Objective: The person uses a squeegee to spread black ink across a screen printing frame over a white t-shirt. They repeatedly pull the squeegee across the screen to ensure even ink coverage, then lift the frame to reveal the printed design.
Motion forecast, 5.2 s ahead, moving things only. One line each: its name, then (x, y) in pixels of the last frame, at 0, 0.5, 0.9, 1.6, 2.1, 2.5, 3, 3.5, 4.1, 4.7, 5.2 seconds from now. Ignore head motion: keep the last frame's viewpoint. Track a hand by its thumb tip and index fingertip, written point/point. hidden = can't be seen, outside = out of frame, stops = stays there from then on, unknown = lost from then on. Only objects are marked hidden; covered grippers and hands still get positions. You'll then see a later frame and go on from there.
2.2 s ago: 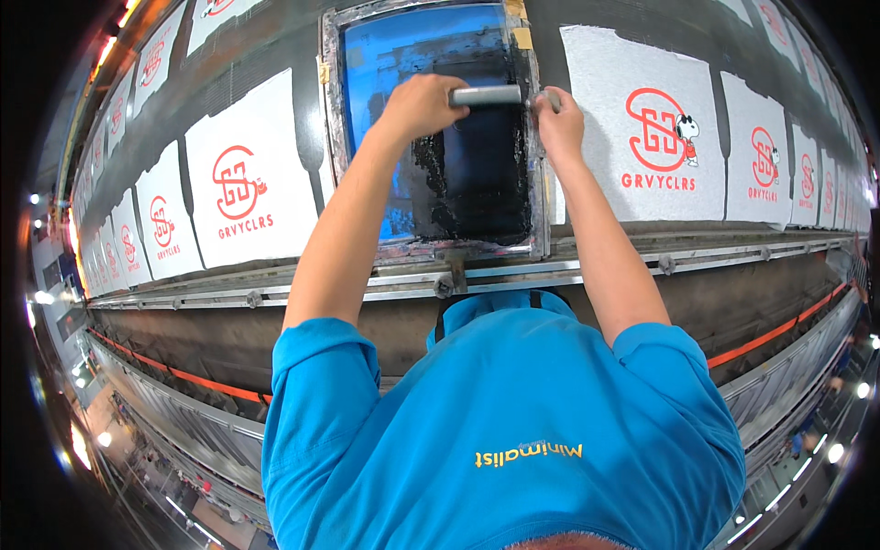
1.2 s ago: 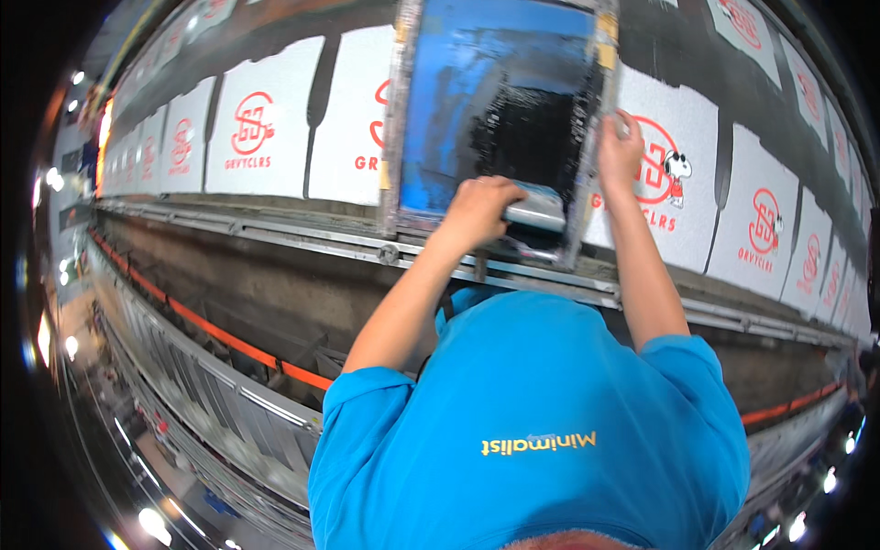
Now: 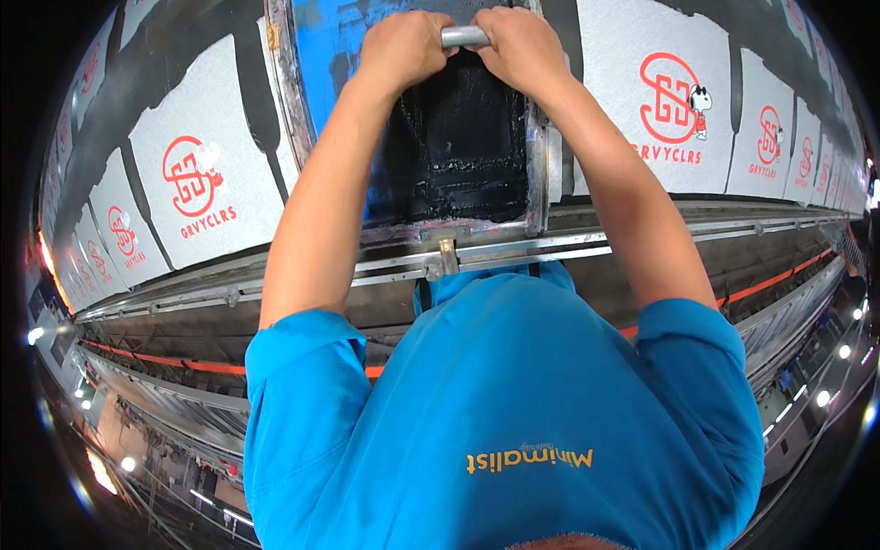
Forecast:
blue screen printing frame: (417, 99) (417, 99) (417, 99) (414, 92) (404, 89) (289, 143) (196, 178) (180, 186) stops
metal-handled squeegee: (463, 37) (460, 93) (465, 122) (461, 82) (468, 176) (382, 212) (197, 230) (183, 183) (200, 131) (221, 209) (196, 128)
left hand: (449, 54)/(447, 38) (448, 110)/(448, 95) (442, 123)/(456, 113) (452, 101)/(449, 77) (447, 201)/(468, 173) (366, 237)/(376, 210) (203, 244)/(198, 239) (191, 193)/(186, 194) (194, 146)/(195, 129) (216, 211)/(214, 199) (199, 140)/(196, 133)
right hand: (477, 48)/(483, 40) (481, 103)/(487, 89) (487, 124)/(487, 117) (538, 52)/(538, 52) (550, 48)/(552, 43) (458, 33)/(472, 19) (272, 106)/(282, 91) (248, 126)/(262, 105) (240, 128)/(259, 104) (233, 204)/(226, 200) (206, 134)/(204, 126)

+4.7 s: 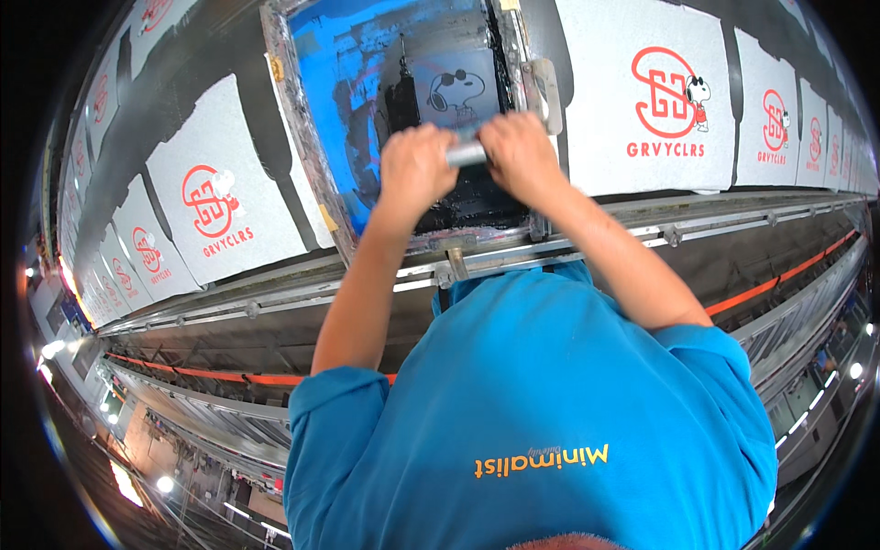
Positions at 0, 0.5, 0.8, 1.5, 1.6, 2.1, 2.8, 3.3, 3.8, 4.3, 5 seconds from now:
blue screen printing frame: (410, 117) (410, 117) (410, 117) (406, 99) (408, 101) (320, 131) (224, 177) (221, 192) (221, 192) (221, 192) (222, 184)
metal-handled squeegee: (466, 154) (448, 49) (469, 165) (455, 86) (464, 125) (377, 218) (218, 224) (202, 154) (241, 252) (221, 177) (211, 166)
left hand: (447, 158)/(451, 141) (448, 65)/(435, 56) (449, 165)/(453, 150) (426, 107)/(443, 78) (432, 151)/(454, 120) (362, 245)/(366, 208) (215, 240)/(211, 218) (204, 161)/(205, 148) (235, 256)/(237, 242) (214, 186)/(217, 180) (205, 191)/(208, 165)
right hand: (491, 150)/(489, 143) (468, 59)/(473, 49) (492, 160)/(492, 152) (528, 59)/(530, 52) (531, 56)/(535, 48) (421, 58)/(432, 43) (252, 145)/(264, 126) (199, 158)/(199, 136) (253, 249)/(244, 242) (234, 176)/(227, 170) (261, 136)/(273, 117)

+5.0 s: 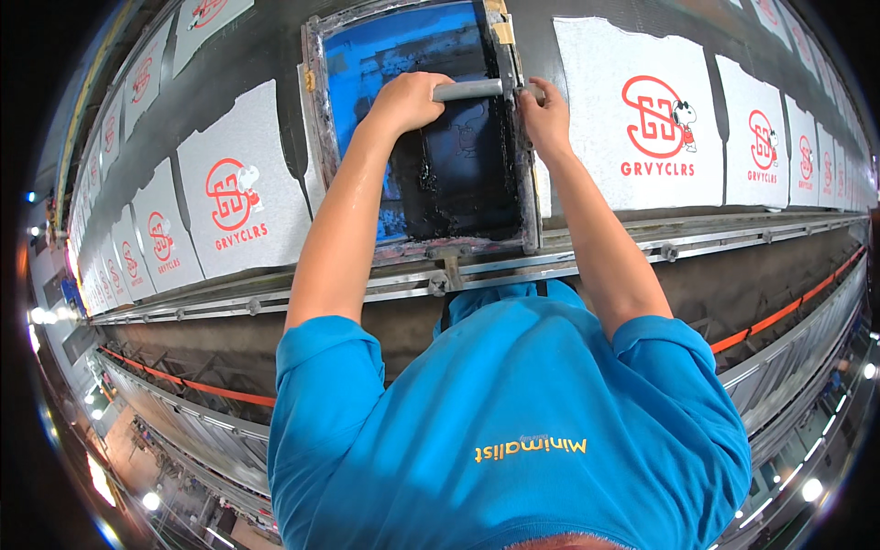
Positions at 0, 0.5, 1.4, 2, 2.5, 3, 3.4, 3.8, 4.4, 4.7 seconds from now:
blue screen printing frame: (422, 126) (411, 128) (236, 189) (226, 194) (226, 194) (226, 194) (226, 194) (243, 181) (187, 215) (161, 224)
metal-handled squeegee: (461, 91) (468, 220) (247, 199) (247, 142) (257, 237) (258, 183) (256, 220) (254, 162) (225, 258) (189, 266)
left hand: (438, 115)/(450, 90) (441, 242)/(461, 207) (241, 217)/(243, 193) (244, 153)/(246, 142) (252, 241)/(255, 231) (250, 188)/(253, 181) (251, 232)/(254, 217) (240, 183)/(249, 160) (221, 272)/(219, 251) (188, 277)/(186, 262)
right hand: (521, 91)/(529, 81) (522, 66)/(530, 59) (289, 149)/(304, 133) (250, 149)/(252, 135) (266, 238)/(262, 229) (268, 184)/(262, 174) (269, 178)/(282, 158) (294, 134)/(308, 123) (216, 157)/(225, 143) (186, 192)/(193, 178)

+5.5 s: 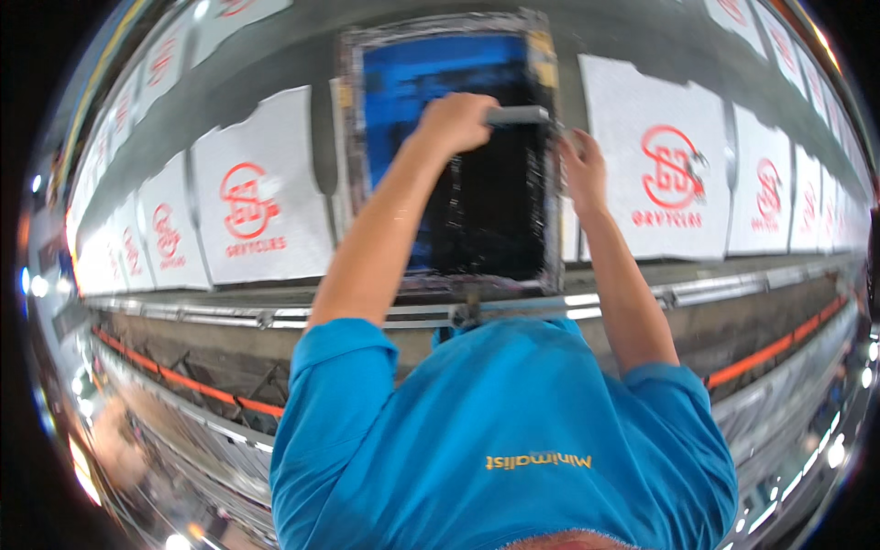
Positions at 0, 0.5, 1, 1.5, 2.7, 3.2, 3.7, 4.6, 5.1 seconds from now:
blue screen printing frame: (451, 154) (455, 164) (455, 164) (455, 164) (366, 176) (239, 205) (238, 199) (210, 216) (210, 216)
metal-handled squeegee: (506, 117) (497, 171) (498, 113) (497, 239) (422, 256) (282, 267) (271, 147) (269, 235) (276, 209)
left hand: (484, 132)/(497, 116) (478, 174)/(488, 162) (487, 135)/(480, 125) (475, 244)/(488, 231) (401, 278)/(412, 244) (274, 278)/(276, 256) (261, 162)/(268, 146) (267, 245)/(268, 233) (269, 216)/(272, 205)
right hand: (559, 140)/(572, 128) (515, 176)/(513, 166) (513, 129)/(520, 120) (509, 249)/(513, 230) (482, 108)/(491, 103) (317, 152)/(331, 142) (304, 152)/(321, 142) (272, 240)/(273, 228) (286, 216)/(279, 206)

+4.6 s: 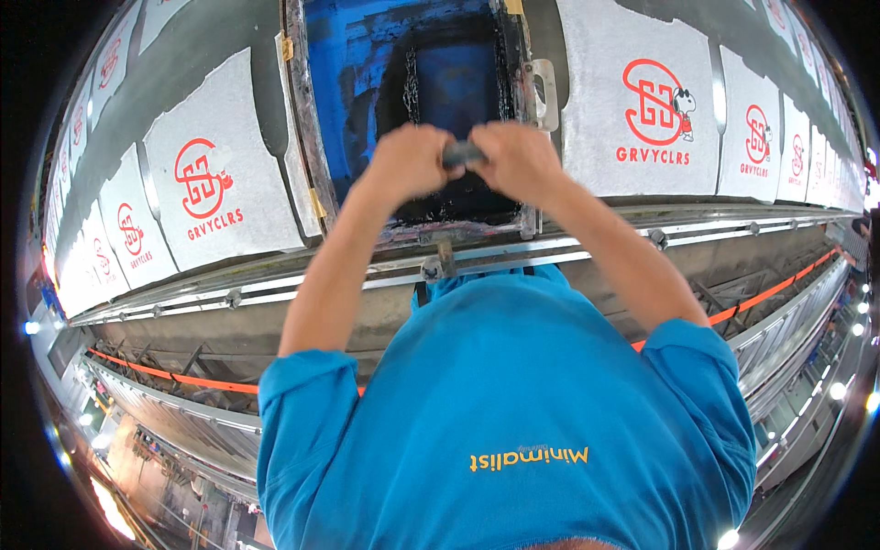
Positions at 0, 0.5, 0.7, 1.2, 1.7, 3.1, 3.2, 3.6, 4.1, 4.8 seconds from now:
blue screen printing frame: (413, 103) (413, 103) (413, 103) (413, 102) (386, 115) (204, 180) (203, 181) (209, 184) (213, 179) (194, 193)
metal-handled squeegee: (462, 154) (465, 122) (468, 186) (459, 61) (457, 202) (235, 228) (239, 222) (238, 224) (206, 175) (206, 131)
left hand: (456, 168)/(449, 154) (449, 131)/(451, 117) (453, 186)/(457, 172) (435, 83)/(450, 57) (430, 228)/(449, 193) (226, 229)/(235, 227) (231, 223)/(238, 222) (230, 221)/(235, 222) (197, 185)/(197, 170) (211, 138)/(208, 129)
right hand: (473, 160)/(480, 144) (481, 132)/(481, 117) (475, 178)/(483, 159) (531, 62)/(535, 57) (525, 38)/(530, 33) (253, 128)/(275, 112) (252, 127)/(274, 111) (256, 126)/(278, 109) (258, 127)/(282, 110) (202, 130)/(205, 123)

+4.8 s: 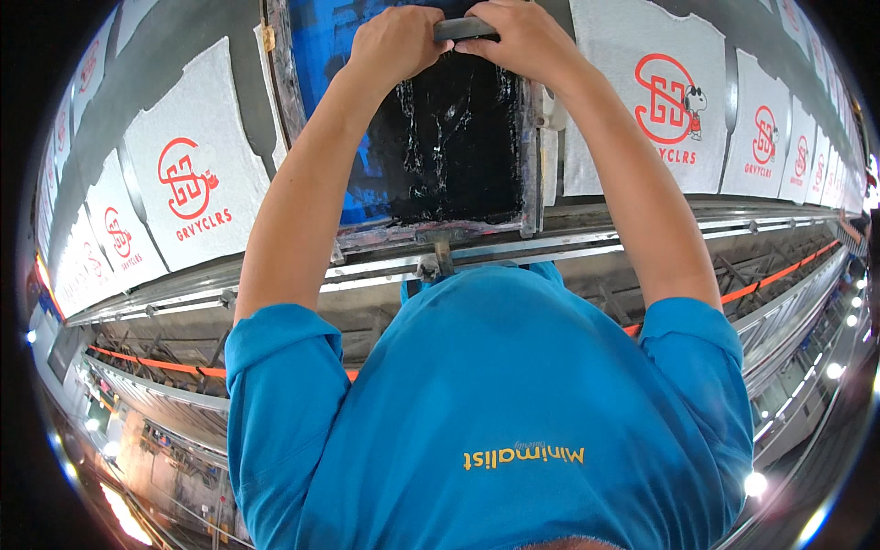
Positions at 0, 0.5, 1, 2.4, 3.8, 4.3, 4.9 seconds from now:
blue screen printing frame: (410, 99) (410, 99) (410, 99) (385, 105) (212, 156) (222, 159) (222, 159)
metal-handled squeegee: (458, 29) (462, 163) (462, 35) (453, 192) (183, 133) (186, 138) (186, 143)
left hand: (447, 42)/(433, 29) (439, 176)/(445, 162) (447, 49)/(433, 40) (419, 222)/(437, 184) (179, 149)/(174, 135) (188, 151)/(183, 140) (190, 159)/(182, 150)
right hand: (478, 25)/(490, 18) (480, 171)/(484, 162) (480, 44)/(486, 39) (530, 31)/(538, 23) (229, 133)/(249, 111) (203, 139)/(201, 132) (200, 144)/(194, 139)

